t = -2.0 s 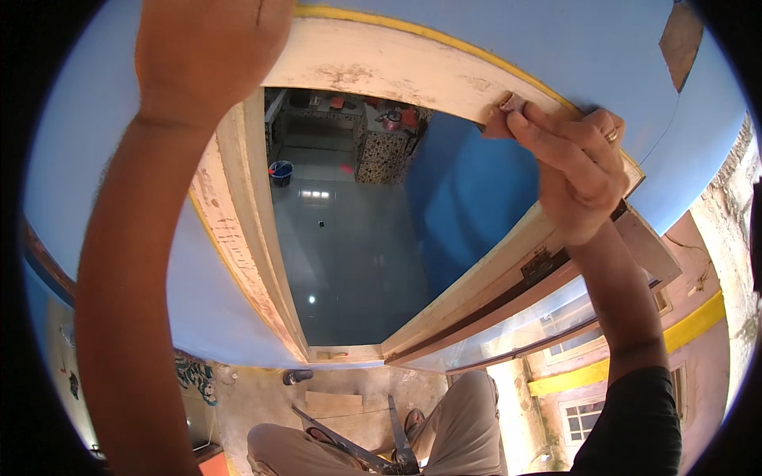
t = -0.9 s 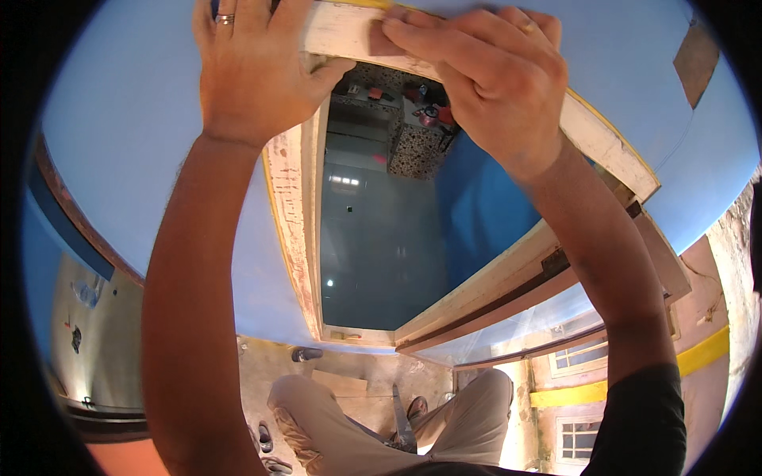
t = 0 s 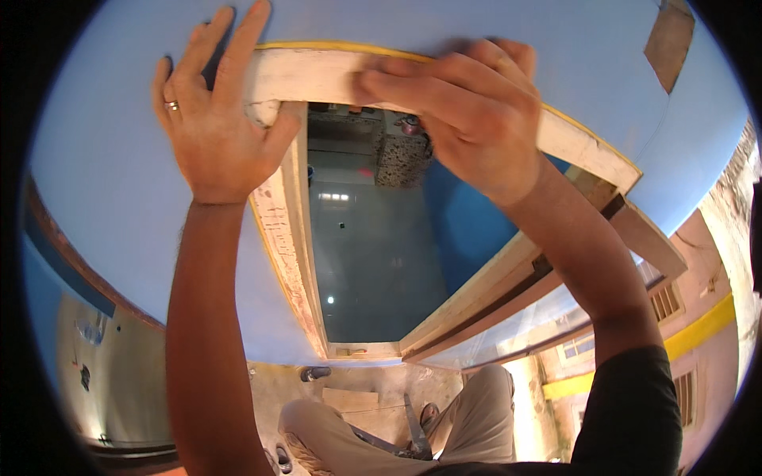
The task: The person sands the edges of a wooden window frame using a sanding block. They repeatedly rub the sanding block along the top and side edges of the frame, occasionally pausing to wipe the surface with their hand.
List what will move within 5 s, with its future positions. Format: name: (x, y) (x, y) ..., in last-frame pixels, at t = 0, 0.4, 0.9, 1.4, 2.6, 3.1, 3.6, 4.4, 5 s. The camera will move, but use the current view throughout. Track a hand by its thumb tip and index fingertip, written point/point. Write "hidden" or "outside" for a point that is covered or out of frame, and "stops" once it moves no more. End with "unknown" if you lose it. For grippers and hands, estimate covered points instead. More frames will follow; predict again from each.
reddish-brown sandpaper piece: (367, 86) (410, 99) (396, 102) (383, 85) (262, 80) (266, 95) (300, 97) (264, 83) (312, 92)
left hand: (288, 99)/(273, 12) (289, 97)/(247, 19) (295, 98)/(245, 24) (294, 104)/(240, 29) (280, 98)/(225, 30) (283, 99)/(224, 29) (282, 105)/(225, 33) (286, 100)/(231, 26) (287, 101)/(221, 31)
right hand: (438, 95)/(397, 82) (447, 106)/(409, 92) (432, 104)/(400, 94) (416, 98)/(371, 83) (330, 84)/(285, 82) (327, 107)/(285, 96) (363, 98)/(318, 95) (317, 92)/(282, 87) (352, 102)/(322, 93)

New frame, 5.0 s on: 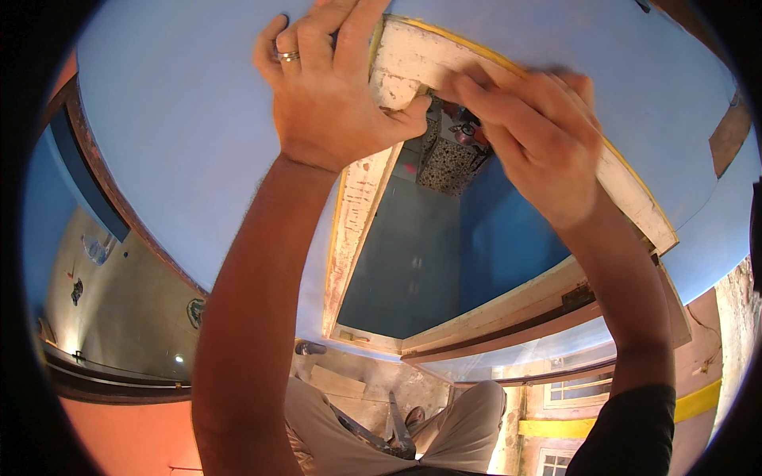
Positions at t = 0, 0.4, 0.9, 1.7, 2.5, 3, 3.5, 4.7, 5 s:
reddish-brown sandpaper piece: (457, 86) (433, 88) (416, 79) (514, 116) (521, 108) (546, 131) (573, 150) (628, 199) (587, 176)
left hand: (416, 82)/outside (418, 80)/outside (417, 90)/outside (391, 75)/outside (397, 74)/outside (385, 70)/outside (383, 71)/outside (540, 151)/(633, 99) (540, 152)/(626, 98)
right hand: (488, 109)/(472, 92) (470, 111)/(447, 99) (448, 97)/(427, 92) (541, 141)/(526, 124) (542, 127)/(531, 105) (563, 149)/(563, 137) (579, 158)/(585, 152) (621, 216)/(635, 207) (577, 197)/(592, 190)

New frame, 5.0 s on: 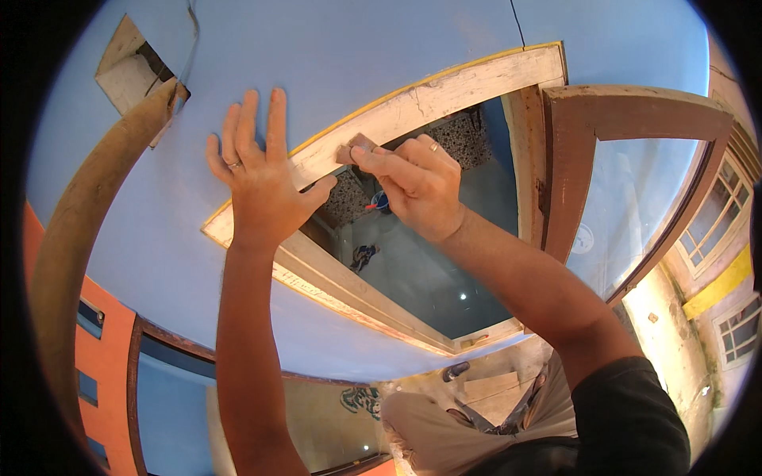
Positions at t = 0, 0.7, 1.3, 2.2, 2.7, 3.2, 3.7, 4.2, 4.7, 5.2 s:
reddish-brown sandpaper piece: (355, 150) (461, 300) (495, 385) (489, 394) (493, 381) (484, 383) (481, 380) (482, 374) stops
left hand: (325, 173)/(283, 95) (328, 198)/(295, 135) (487, 381)/(485, 381) (478, 383)/(483, 375) (488, 386)/(491, 372) (480, 379)/(480, 370) (477, 379)/(477, 366) (468, 375)/(470, 360) (474, 376)/(479, 357) (469, 368)/(482, 360)
right hand: (378, 164)/(365, 156) (463, 297)/(462, 299) (492, 374)/(492, 376) (483, 384)/(482, 374) (491, 370)/(492, 359) (490, 373)/(490, 369) (488, 372)/(487, 371) (493, 367)/(489, 363) (497, 361)/(494, 357) (489, 372)/(487, 370)

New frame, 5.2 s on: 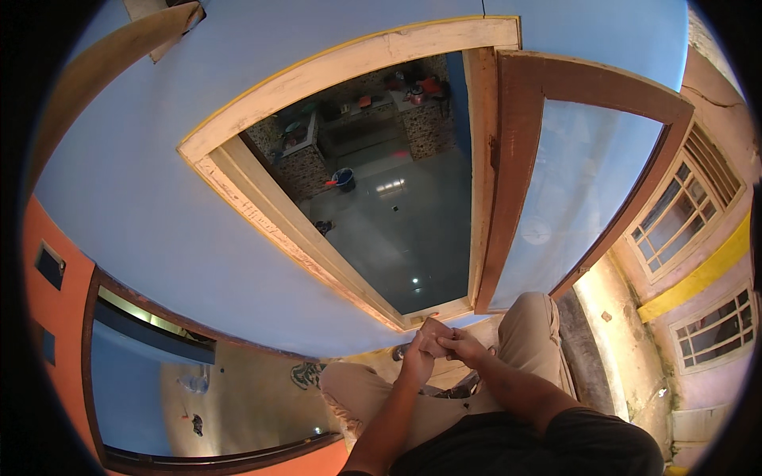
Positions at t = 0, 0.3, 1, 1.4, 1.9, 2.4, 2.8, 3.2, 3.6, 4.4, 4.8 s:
reddish-brown sandpaper piece: (435, 337) (428, 342) (441, 340) (442, 342) (435, 349) (439, 347) (439, 351) (438, 351) (431, 356) stops
left hand: (417, 331)/(431, 325) (408, 334)/(423, 329) (432, 334)/(446, 325) (436, 350)/(437, 343) (441, 362)/(438, 354) (445, 359)/(443, 353) (435, 352)/(439, 362) (433, 353)/(435, 358) (431, 353)/(439, 353) (418, 341)/(424, 344) (419, 340)/(425, 345)
right hand: (438, 337)/(436, 336) (432, 344)/(431, 347) (443, 332)/(444, 330) (457, 321)/(447, 326) (442, 336)/(442, 340) (444, 333)/(442, 336) (433, 344)/(433, 343) (435, 342)/(436, 338) (432, 349)/(433, 347) (477, 170)/(507, 122) (483, 205)/(500, 162)

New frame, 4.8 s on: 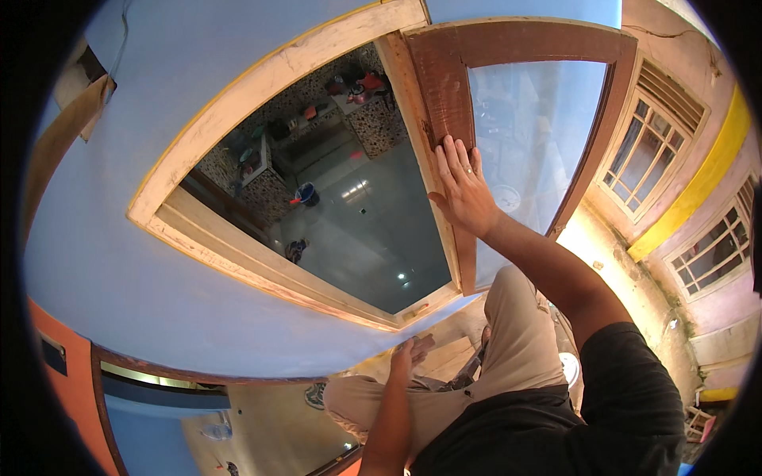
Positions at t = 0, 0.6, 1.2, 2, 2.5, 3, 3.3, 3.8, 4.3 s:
reddish-brown sandpaper piece: (420, 349) (420, 347) (421, 348) (417, 349) (424, 348) (423, 347) (423, 347) (331, 253) (220, 144)
brown wooden window sash with glass pane: (529, 155) (529, 155) (529, 155) (529, 155) (522, 151) (519, 150) (514, 149) (519, 143) (497, 131)
left hand: (410, 338)/(418, 341) (410, 339)/(418, 341) (411, 337)/(416, 341) (411, 342)/(417, 342) (414, 336)/(421, 338) (414, 335)/(420, 340) (414, 336)/(420, 339) (327, 267)/(332, 248) (226, 162)/(219, 138)
right hand: (433, 192)/(439, 146) (480, 92)/(497, 49) (446, 146)/(451, 99) (461, 139)/(477, 98) (553, 65)/(568, 38) (544, 54)/(568, 32) (568, 47)/(587, 43) outside (475, 14)/(471, 18)

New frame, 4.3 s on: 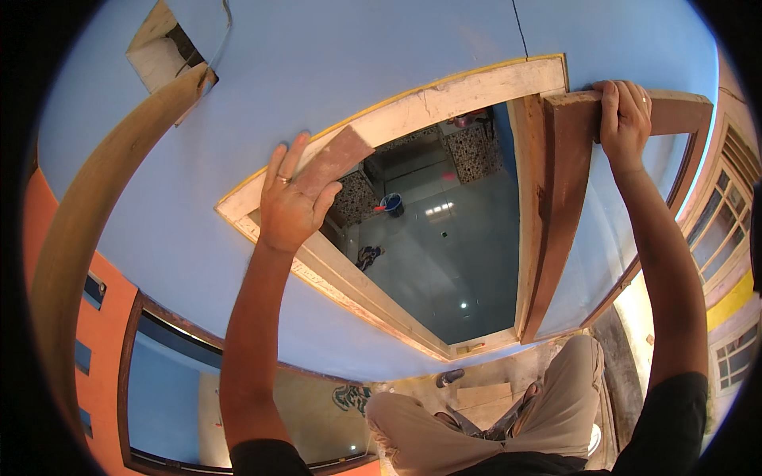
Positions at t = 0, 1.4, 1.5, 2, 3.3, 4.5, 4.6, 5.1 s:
reddish-brown sandpaper piece: (332, 163) (391, 132) (362, 146) (396, 130) (516, 82) (479, 99) (530, 81) (532, 83)
brown wooden window sash with glass pane: (607, 214) (608, 209) (608, 208) (607, 208) (618, 205) stops
left hand: (337, 183)/(333, 156) (401, 149)/(405, 122) (371, 161)/(374, 136) (392, 152)/(397, 123) (506, 101)/(510, 77) (488, 113)/(496, 91) (519, 100)/(527, 81) (530, 99)/(537, 78)

